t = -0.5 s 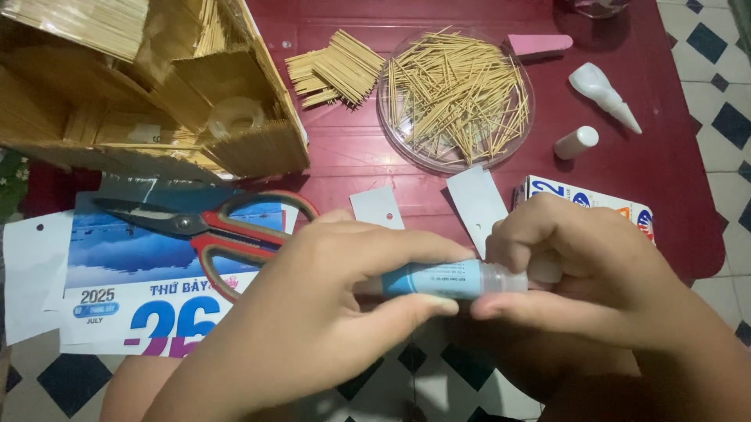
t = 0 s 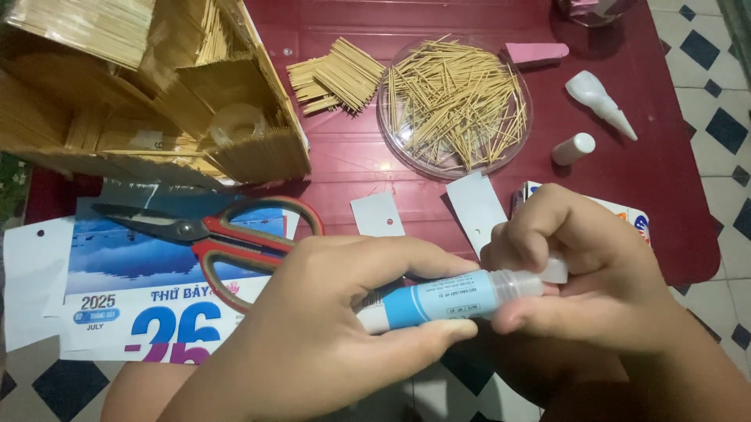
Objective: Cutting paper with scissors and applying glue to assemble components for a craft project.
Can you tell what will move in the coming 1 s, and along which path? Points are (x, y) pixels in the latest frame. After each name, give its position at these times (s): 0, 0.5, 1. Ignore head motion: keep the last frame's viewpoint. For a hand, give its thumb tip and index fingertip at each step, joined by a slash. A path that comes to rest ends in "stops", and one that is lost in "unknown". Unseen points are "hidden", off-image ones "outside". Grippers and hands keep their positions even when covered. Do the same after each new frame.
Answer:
glue bottle with blue label: (446, 300) (488, 281) (514, 298)
small translucent glue cap: (554, 271) (576, 242) (596, 257)
left hand: (469, 328)/(476, 281) (507, 317)/(502, 288) (508, 286)/(571, 280)
right hand: (499, 321)/(539, 272) (531, 293)/(532, 230) (533, 313)/(520, 242)

